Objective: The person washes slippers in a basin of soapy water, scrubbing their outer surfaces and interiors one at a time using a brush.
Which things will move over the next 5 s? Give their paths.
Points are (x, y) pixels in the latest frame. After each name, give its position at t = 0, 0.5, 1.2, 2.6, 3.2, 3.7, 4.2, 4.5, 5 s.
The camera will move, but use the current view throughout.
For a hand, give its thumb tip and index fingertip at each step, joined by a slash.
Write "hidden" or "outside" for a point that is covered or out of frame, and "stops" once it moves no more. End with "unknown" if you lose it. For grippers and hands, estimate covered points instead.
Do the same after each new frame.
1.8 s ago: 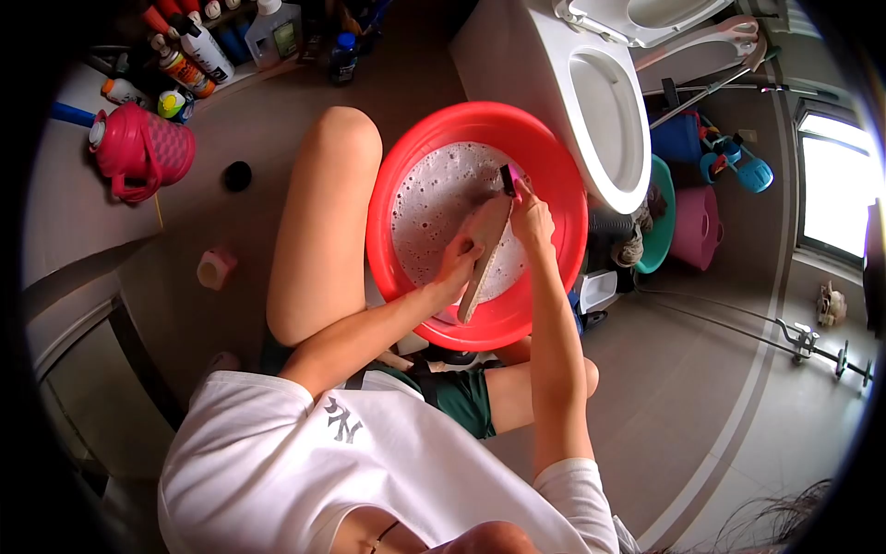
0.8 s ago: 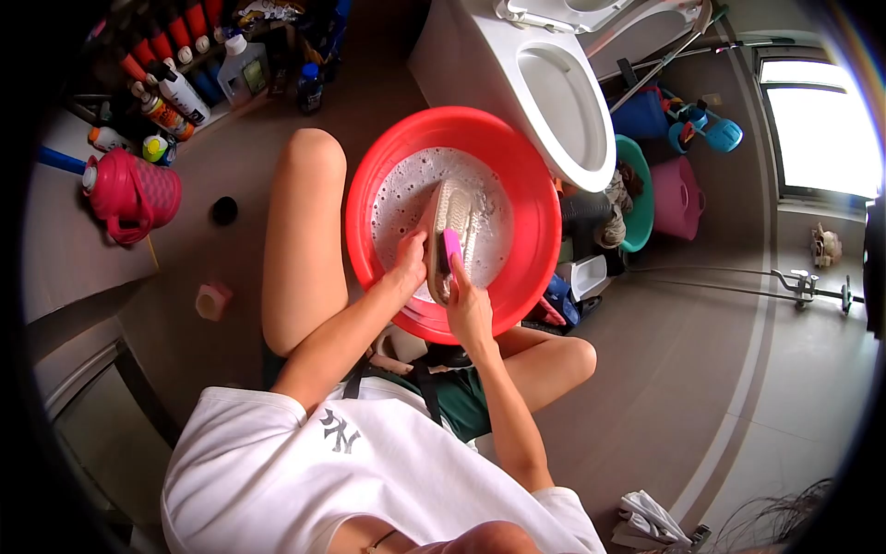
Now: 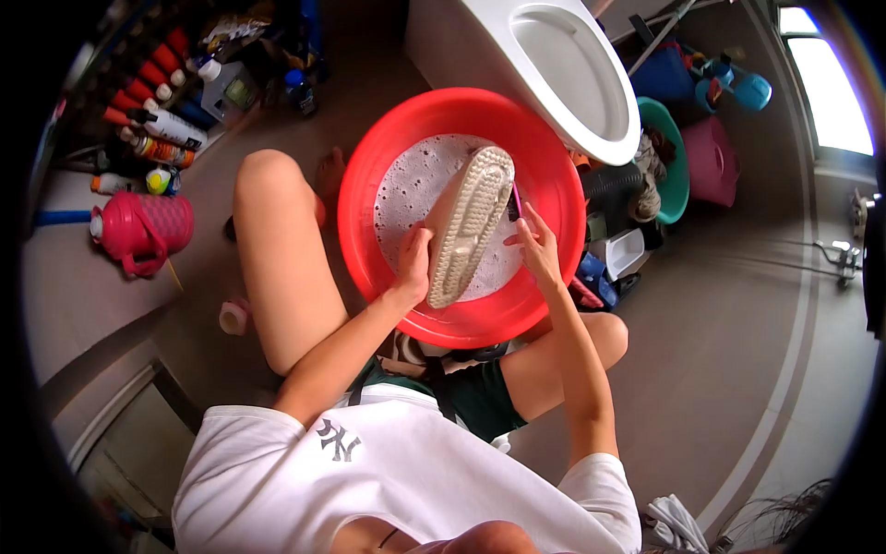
tan slide slipper: (467, 226) (480, 220) (490, 229) (485, 228) (486, 230) (483, 232) (457, 227) (455, 229) (448, 229)
pink scrub brush: (518, 205) (544, 189) (535, 205) (532, 205) (534, 209) (529, 206) (559, 205) (549, 201) (514, 212)
left hand: (429, 230)/(438, 229) (442, 236)/(454, 221) (449, 261)/(458, 247) (451, 263)/(456, 240) (444, 264)/(450, 252) (444, 257)/(458, 245) (414, 241)/(437, 237) stops
right hand: (518, 224)/(525, 208) (514, 218)/(533, 178) (511, 236)/(525, 189) (505, 240)/(518, 191) (509, 234)/(517, 196) (510, 225)/(516, 191) (538, 228)/(537, 224) (540, 223)/(528, 220) (505, 245)/(515, 214)

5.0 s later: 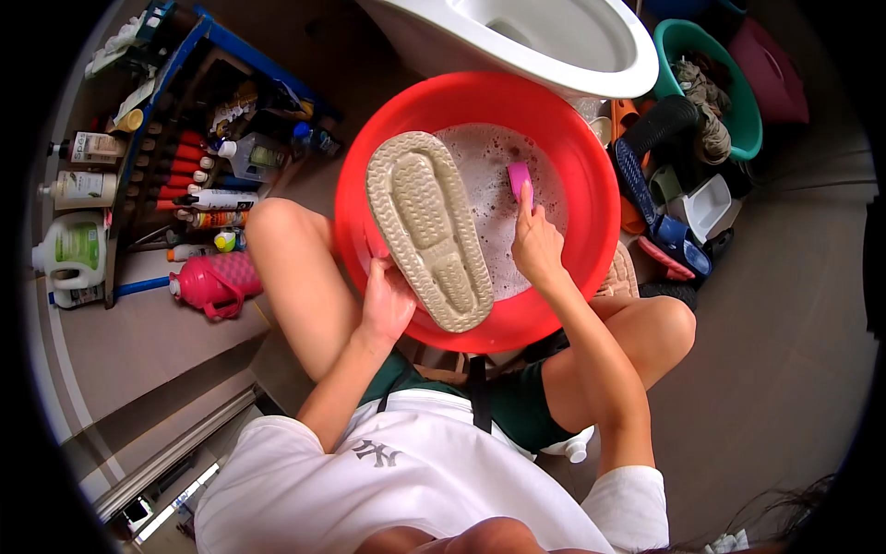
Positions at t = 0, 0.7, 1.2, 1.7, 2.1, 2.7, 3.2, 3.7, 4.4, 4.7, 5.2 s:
tan slide slipper: (428, 230) (403, 208) (439, 231) (426, 225) (434, 220) (336, 139) (493, 78) (625, 147) (642, 145) stops
pink scrub brush: (522, 190) (459, 246) (471, 189) (466, 215) (520, 177) (541, 182) (512, 223) (495, 241) (505, 232) (646, 220) (666, 336)
left hand: (386, 252)/(408, 242) (391, 230)/(394, 214) (444, 266)/(432, 240) (435, 264)/(426, 239) (446, 266)/(440, 237) (425, 216)/(399, 158) (566, 175)/(554, 124) (687, 159)/(675, 154) (646, 175)/(647, 170) (590, 127)/(595, 123) (471, 234)/(486, 193)
right hand: (523, 230)/(523, 191) (487, 297)/(471, 259) (495, 256)/(484, 208) (508, 283)/(487, 236) (507, 237)/(515, 195) (544, 220)/(536, 207) (522, 268)/(518, 257) (512, 272)/(509, 265) (517, 271)/(517, 273) (654, 276)/(652, 273) (658, 349)/(668, 348)

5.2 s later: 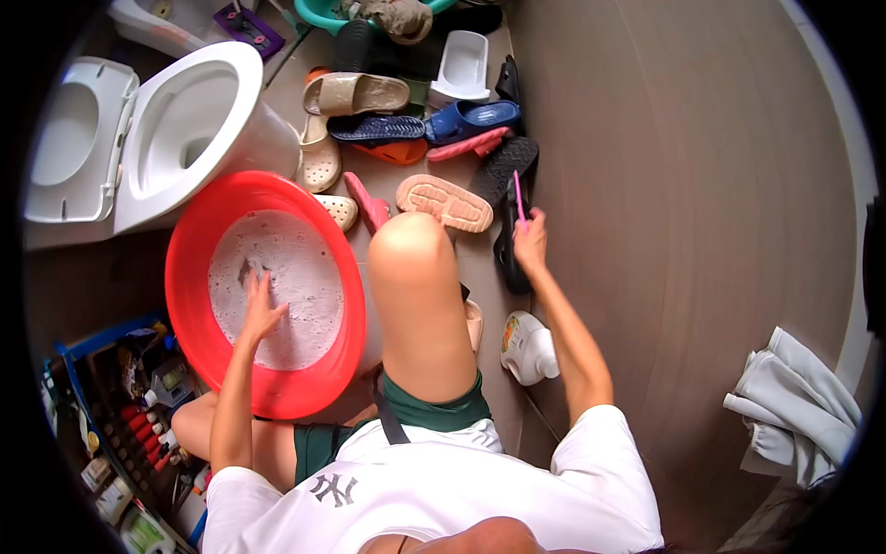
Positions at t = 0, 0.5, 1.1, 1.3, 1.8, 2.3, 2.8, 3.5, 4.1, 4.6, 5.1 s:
pink scrub brush: (519, 202) (474, 299) (546, 233) (592, 124) (213, 227) (287, 267) (301, 278) stops
peach slide slipper: (472, 325) (463, 333) (494, 282) (495, 194) (222, 327) (238, 335) (240, 298) (248, 286) (249, 282) (247, 284) (285, 291)
peach slide slipper: (444, 202) (444, 202) (444, 202) (444, 202) (444, 202) (444, 202) (444, 202) (444, 202) (435, 197) (264, 161) (250, 305)
left hand: (283, 309)/(265, 274) (280, 309)/(265, 272) (283, 313)/(269, 276) (288, 321)/(270, 288) (253, 346)/(238, 322) (254, 341)/(223, 332) (285, 335)/(257, 315) (285, 338)/(263, 309) (283, 340)/(263, 305) (284, 336)/(260, 310) (244, 324)/(251, 310)
right hand: (520, 222)/(531, 210) (477, 321)/(477, 315) (530, 272)/(526, 267) (554, 184)/(554, 162) (236, 280)/(229, 279) (303, 300)/(294, 282) (292, 235)/(269, 206) (479, 301)/(487, 293) (460, 201)/(470, 195) (328, 215)/(311, 186) (290, 377)/(281, 358)

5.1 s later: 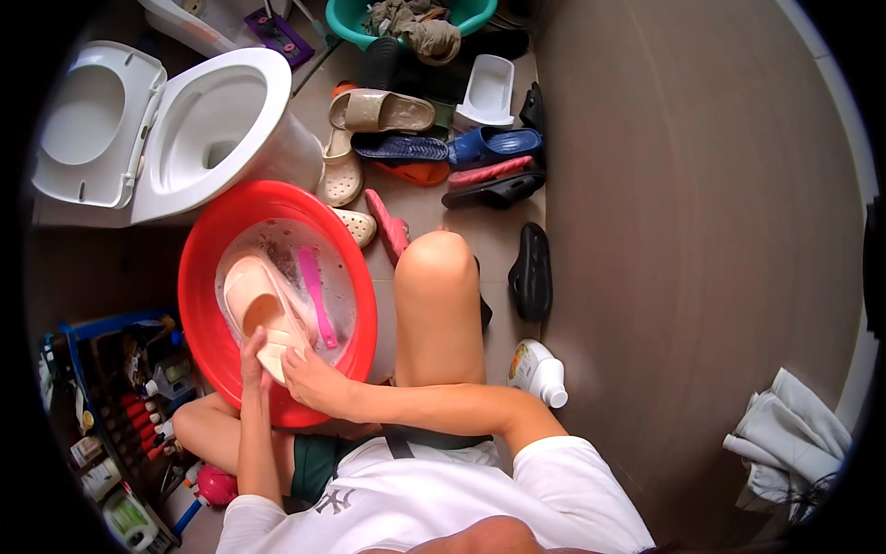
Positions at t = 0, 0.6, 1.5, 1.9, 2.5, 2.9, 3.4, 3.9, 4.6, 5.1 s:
pink scrub brush: (316, 291) (316, 291) (316, 291) (316, 291) (316, 291) (316, 291) (316, 291) (305, 270) (305, 259) (268, 260)
peach slide slipper: (263, 312) (268, 296) (259, 325) (260, 327) (266, 315) (272, 303) (283, 306) (233, 340) (259, 328) (254, 326)
gray-beige slide slipper: (416, 351) (416, 351) (416, 351) (416, 351) (473, 311) (513, 282) hidden hidden hidden hidden
left hand: (256, 330)/(264, 317) (272, 322)/(263, 314) (256, 340)/(254, 332) (260, 338)/(260, 332) (267, 332)/(260, 318) (273, 324)/(262, 311) (276, 330)/(262, 316) (223, 361)/(213, 351) (248, 347)/(217, 335) (278, 323)/(239, 297)
right hand: (298, 387)/(290, 368) (296, 370)/(278, 342) (480, 360)/(484, 345) (523, 354)/(525, 341) (479, 353)/(477, 339) (503, 323)/(500, 315) (452, 198)/(435, 188) (316, 312)/(302, 269) (316, 290)/(297, 248) (287, 293)/(259, 265)

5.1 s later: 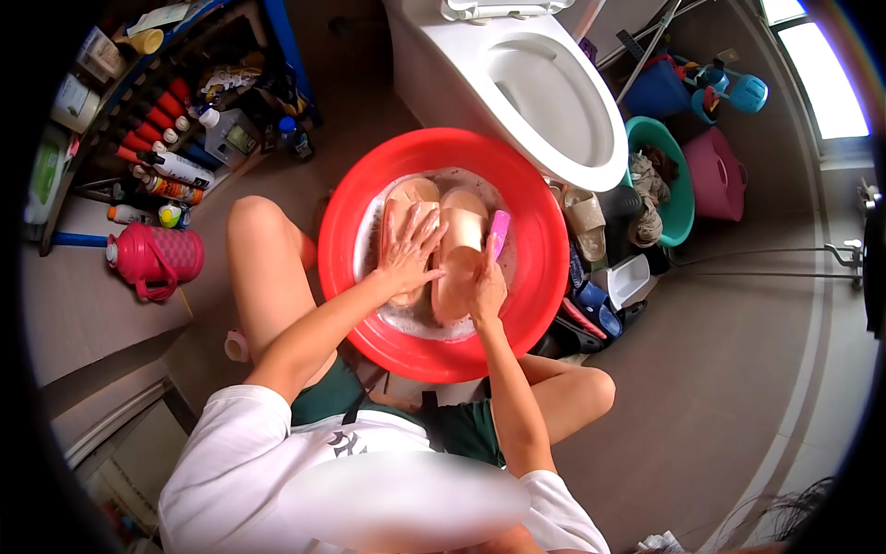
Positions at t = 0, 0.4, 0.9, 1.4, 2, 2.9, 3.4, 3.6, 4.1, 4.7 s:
pink scrub brush: (497, 237) (472, 236) (504, 264) (482, 294) (485, 276) (459, 263) (457, 261) (465, 259) (496, 301) (476, 292)
peach slide slipper: (458, 253) (455, 252) (465, 258) (470, 264) (482, 238) (479, 252) (482, 257) (489, 258) (468, 278) (458, 246)
peach slide slipper: (407, 241) (410, 237) (411, 248) (426, 257) (440, 260) (413, 230) (416, 233) (407, 221) (407, 217) (403, 226)
left hand: (443, 273)/(445, 221) (440, 270)/(444, 220) (412, 235)/(385, 214) (425, 247)/(423, 246) (446, 265)/(418, 229) (420, 277)/(419, 204) (426, 273)/(415, 213) (421, 257)/(404, 201) (404, 238)/(417, 216) (464, 248)/(471, 242)
right hand: (476, 267)/(498, 236) (461, 268)/(470, 232) (490, 282)/(492, 282) (478, 275)/(474, 270) (469, 270)/(469, 266) (452, 301)/(469, 265) (441, 295)/(472, 259) (454, 299)/(487, 258) (474, 300)/(476, 304) (456, 299)/(462, 302)

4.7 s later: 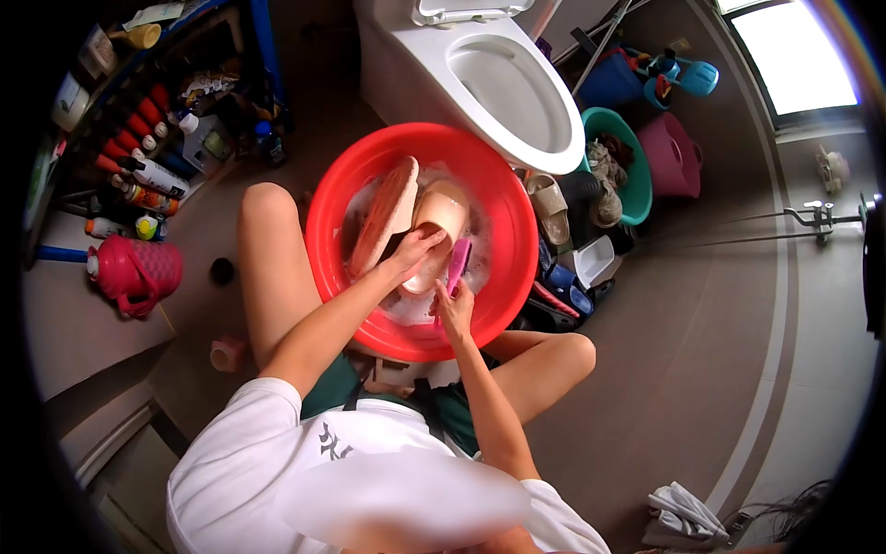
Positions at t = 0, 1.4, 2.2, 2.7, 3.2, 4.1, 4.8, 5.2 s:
pink scrub brush: (455, 273) (462, 220) (461, 208) (448, 279) (445, 300) (471, 261) (451, 225) (445, 222)
peach slide slipper: (435, 233) (425, 245) (424, 242) (424, 232) (435, 242) (421, 258) (419, 248) (419, 246)
left hand: (441, 232)/(446, 227) (433, 237)/(431, 238) (428, 233)/(428, 232) (442, 235)/(424, 238) (449, 246)/(435, 242) (439, 258)/(430, 262) (425, 234)/(429, 239) (425, 232)/(425, 234)
right hand: (437, 281)/(442, 284) (459, 230)/(469, 213) (459, 225)/(465, 210) (442, 298)/(452, 282) (442, 270)/(437, 265) (465, 279)/(476, 262) (440, 254)/(458, 226) (437, 254)/(453, 222)

